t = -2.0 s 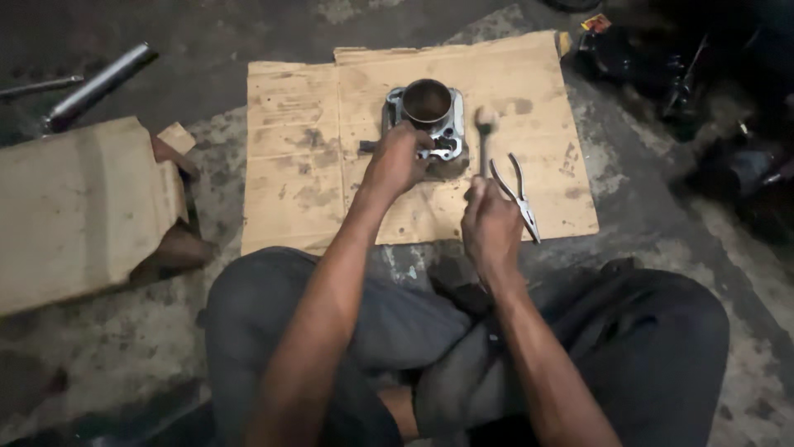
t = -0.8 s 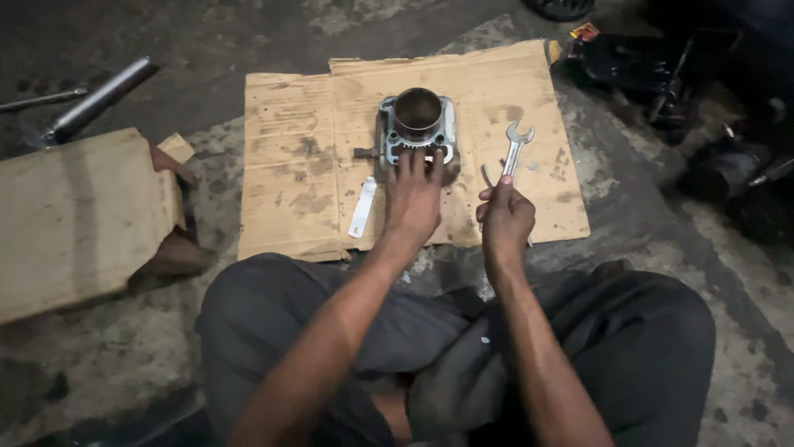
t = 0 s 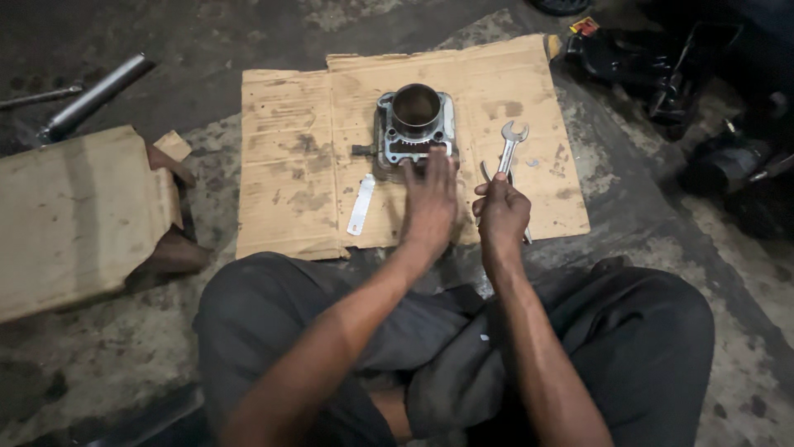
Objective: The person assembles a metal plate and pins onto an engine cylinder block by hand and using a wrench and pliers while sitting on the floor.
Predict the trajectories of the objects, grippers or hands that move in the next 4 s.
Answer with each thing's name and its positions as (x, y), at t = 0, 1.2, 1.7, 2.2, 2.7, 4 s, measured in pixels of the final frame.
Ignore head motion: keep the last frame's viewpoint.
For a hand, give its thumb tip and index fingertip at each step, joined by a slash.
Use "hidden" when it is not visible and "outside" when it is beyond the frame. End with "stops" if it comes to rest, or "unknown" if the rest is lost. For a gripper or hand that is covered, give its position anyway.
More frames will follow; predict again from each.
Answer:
silver open-end wrench: (505, 161) (504, 160) (486, 167) (423, 183) (439, 177) (464, 154)
left hand: (456, 204)/(451, 157) (435, 202)/(433, 152) (425, 220)/(430, 150) (383, 186)/(365, 165) (394, 186)/(377, 179) (397, 180)/(386, 182)
right hand: (502, 174)/(479, 195) (498, 171)/(478, 192) (478, 180)/(465, 199) (427, 198)/(421, 213) (441, 191)/(433, 204) (447, 187)/(440, 199)

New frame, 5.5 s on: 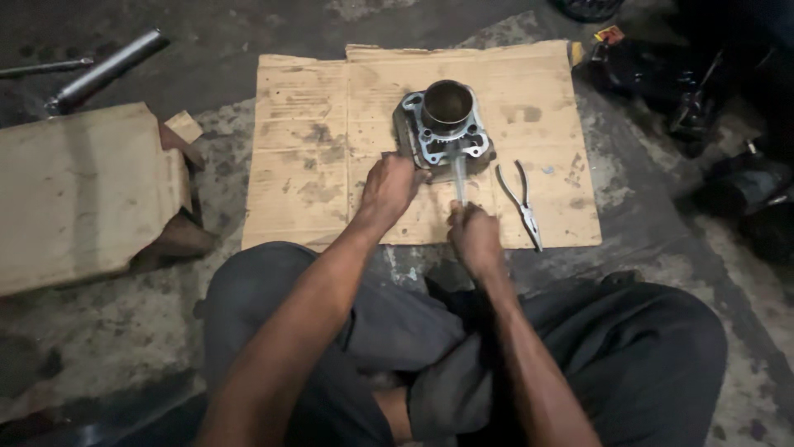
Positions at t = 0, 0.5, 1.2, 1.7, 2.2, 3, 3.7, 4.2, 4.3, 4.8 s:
silver open-end wrench: (460, 184) (470, 174) (467, 159) (451, 179) (484, 170) (491, 168) (488, 171) (490, 170) (485, 168) (444, 186)
left hand: (423, 174)/(409, 174) (424, 174)/(411, 174) (422, 173)/(410, 172) (425, 170)/(407, 149) (426, 185)/(454, 144) (458, 205)/(462, 170) (449, 197)/(456, 150) (446, 199)/(455, 143) (443, 198)/(452, 143) (430, 175)/(413, 174)
right hand: (459, 188)/(456, 206) (459, 190)/(454, 207) (455, 193)/(458, 208) (451, 197)/(455, 218) (479, 189)/(470, 203) (486, 183)/(472, 199) (485, 185)/(470, 200) (485, 184)/(470, 198) (482, 184)/(467, 199) (446, 200)/(449, 215)

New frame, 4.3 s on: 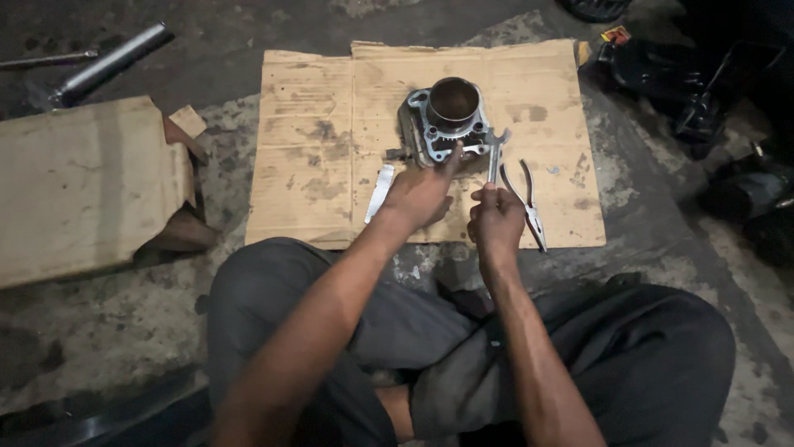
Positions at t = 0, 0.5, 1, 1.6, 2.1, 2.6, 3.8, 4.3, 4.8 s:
silver open-end wrench: (493, 169) (451, 187) (516, 155) (504, 158) (501, 150) (466, 162) (428, 184) (514, 160) (511, 159)
left hand: (450, 198)/(460, 144) (437, 175)/(419, 174) (430, 166)/(419, 180) (430, 169)/(421, 171) (437, 171)/(418, 173) (437, 170)/(417, 172) (414, 143)/(409, 141) (458, 161)/(453, 149) (448, 165)/(451, 149)
right hand: (489, 184)/(473, 199) (452, 201)/(456, 216) (477, 191)/(465, 204) (483, 185)/(468, 203) (476, 189)/(472, 206) (467, 186)/(462, 205) (442, 193)/(443, 208) (514, 178)/(489, 195) (512, 178)/(486, 195)

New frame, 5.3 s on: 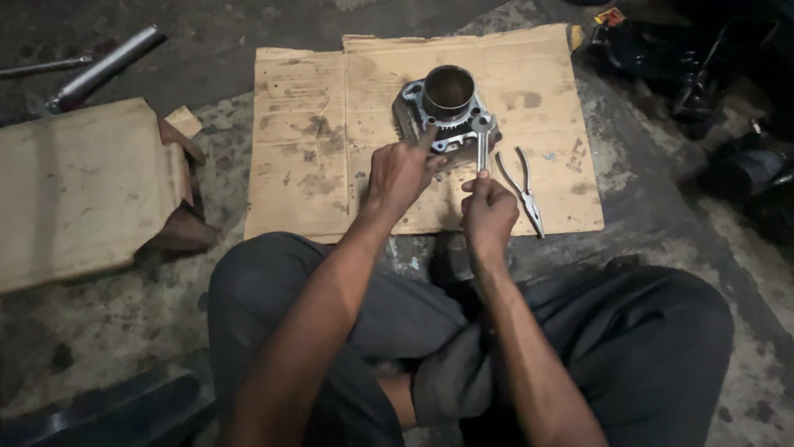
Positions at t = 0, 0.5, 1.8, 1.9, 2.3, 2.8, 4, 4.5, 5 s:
silver open-end wrench: (483, 155) (484, 156) (428, 173) (459, 147) (454, 164) (470, 143) (439, 164) (454, 168) (473, 154)
left hand: (442, 160)/(434, 134) (428, 160)/(442, 138) (427, 162)/(411, 160) (429, 159)/(409, 154) (433, 163)/(410, 161) stops
right hand: (485, 171)/(466, 192) (485, 172)/(466, 192) (449, 184)/(446, 200) (454, 182)/(447, 198) (447, 184)/(444, 197) (461, 175)/(457, 186) (458, 180)/(460, 179) (463, 178)/(467, 168) (471, 178)/(472, 173)

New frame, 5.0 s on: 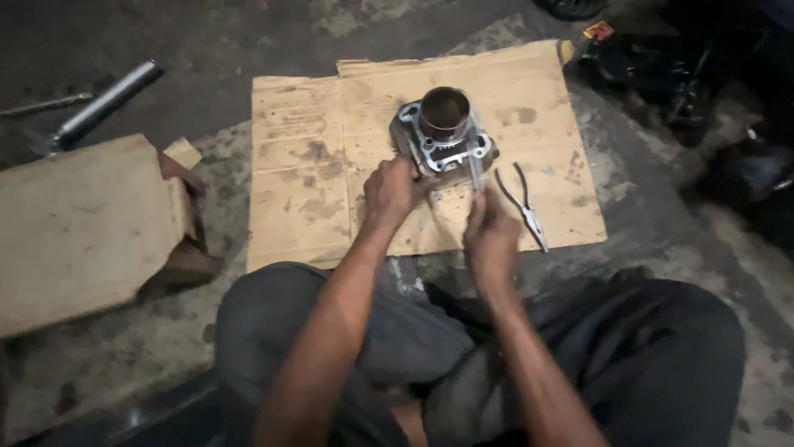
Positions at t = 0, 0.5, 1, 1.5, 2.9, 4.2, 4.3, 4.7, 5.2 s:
silver open-end wrench: (476, 171) (487, 156) (461, 173) (454, 176) (477, 174) (496, 169) (498, 169) (503, 178) (494, 178)
left hand: (433, 181)/(414, 178) (434, 182)/(411, 177) (436, 181)/(415, 173) (434, 179)/(414, 173) (450, 169)/(423, 170) (440, 149)/(426, 170) (434, 146)/(428, 167) (443, 159)/(442, 170) (463, 187)/(442, 191)
right hand: (475, 195)/(475, 190) (477, 194)/(480, 187) (464, 196)/(469, 188) (465, 193)/(470, 190) (482, 189)/(478, 193) (503, 185)/(491, 192) (504, 186)/(493, 191) (506, 191)/(493, 193) (493, 194)/(494, 204)

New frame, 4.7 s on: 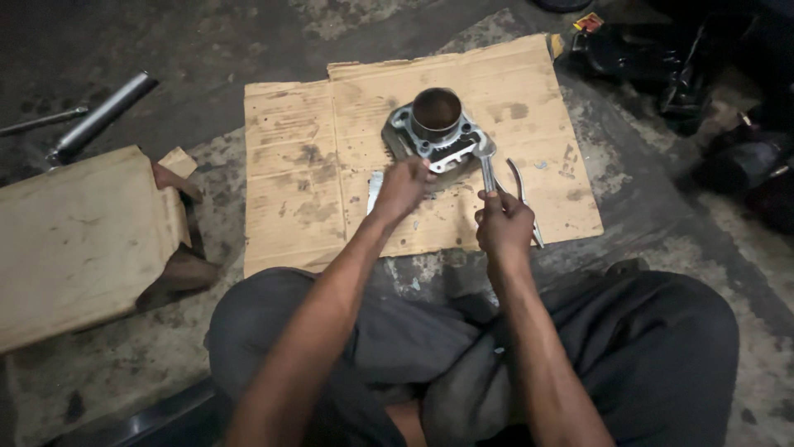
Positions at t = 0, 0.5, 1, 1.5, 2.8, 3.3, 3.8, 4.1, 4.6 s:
silver open-end wrench: (489, 178) (479, 178) (482, 182) (519, 165) (479, 181) (465, 197) (526, 169) (497, 170) (466, 187)
metal engine cylinder block: (437, 138) (443, 139) (445, 133) (456, 135) (460, 132) (457, 132) stops
left hand: (429, 162)/(430, 173) (450, 188)/(430, 194) (460, 175)/(437, 178) (455, 171)/(435, 171) (460, 169)/(439, 171) (450, 167)/(434, 167) (471, 182)/(470, 162) (470, 178)/(464, 153) (435, 145)/(427, 158)
right hand: (492, 190)/(479, 193) (479, 194)/(481, 204) (481, 203)/(483, 203) (491, 202)/(485, 202) (477, 189)/(472, 190) (461, 203)/(451, 202) (504, 186)/(495, 182) (487, 192)/(483, 182) (471, 207)/(481, 179)

